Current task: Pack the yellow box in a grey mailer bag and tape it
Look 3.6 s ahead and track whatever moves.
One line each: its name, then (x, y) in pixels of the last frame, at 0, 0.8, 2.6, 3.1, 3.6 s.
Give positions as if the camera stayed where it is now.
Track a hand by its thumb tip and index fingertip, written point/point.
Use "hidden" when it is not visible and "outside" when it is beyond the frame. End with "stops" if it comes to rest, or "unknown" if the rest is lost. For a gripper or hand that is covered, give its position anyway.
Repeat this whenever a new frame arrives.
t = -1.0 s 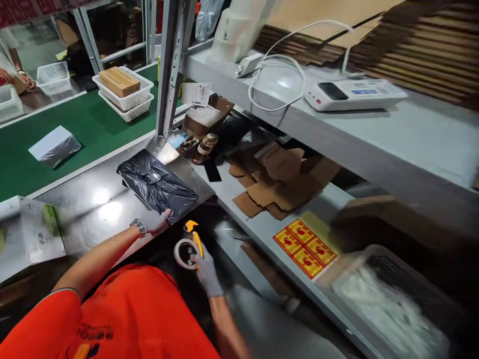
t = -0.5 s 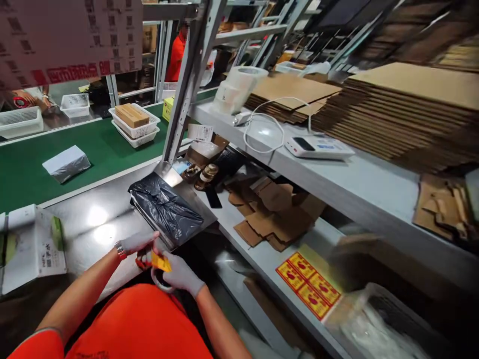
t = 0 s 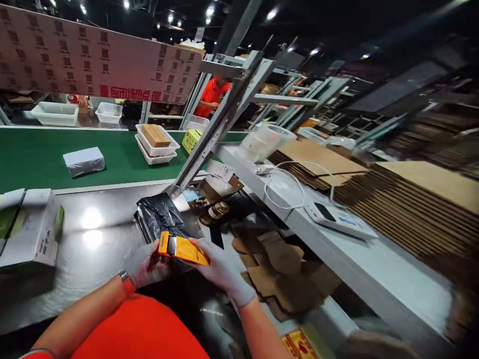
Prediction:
dark grey mailer bag parcel: (161, 221) (168, 240) (161, 194) (157, 200) (160, 205)
tape roll with orange dispenser: (180, 251) (189, 227) (185, 245) (180, 249) (175, 254)
right hand: (191, 259)/(185, 242) (193, 239)/(186, 232) (190, 247)/(180, 234) unknown

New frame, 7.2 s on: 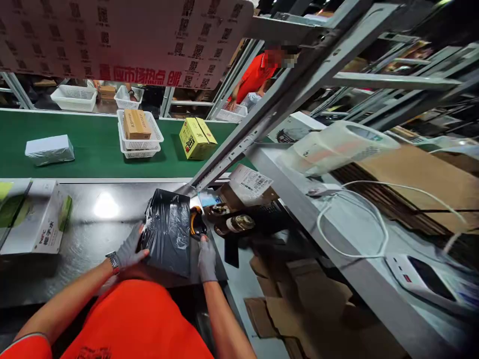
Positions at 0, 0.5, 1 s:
left hand: (147, 250)/(145, 225) (157, 229)/(151, 221) (160, 229)/(151, 217)

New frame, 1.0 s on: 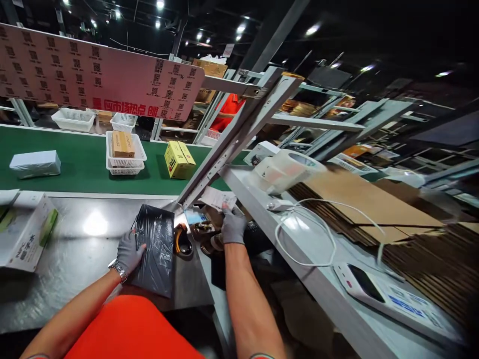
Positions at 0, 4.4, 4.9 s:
dark grey mailer bag parcel: (153, 249) (145, 238) (145, 238)
white shipping label: (219, 198) (157, 222) (157, 222)
red and yellow sticker sheet: hidden (191, 273) (163, 267)
left hand: (144, 243)/(136, 232) (180, 261)/(181, 268) (157, 262)/(160, 259)
right hand: (221, 200)/(221, 205) (169, 296)/(162, 291) (157, 261)/(155, 244)

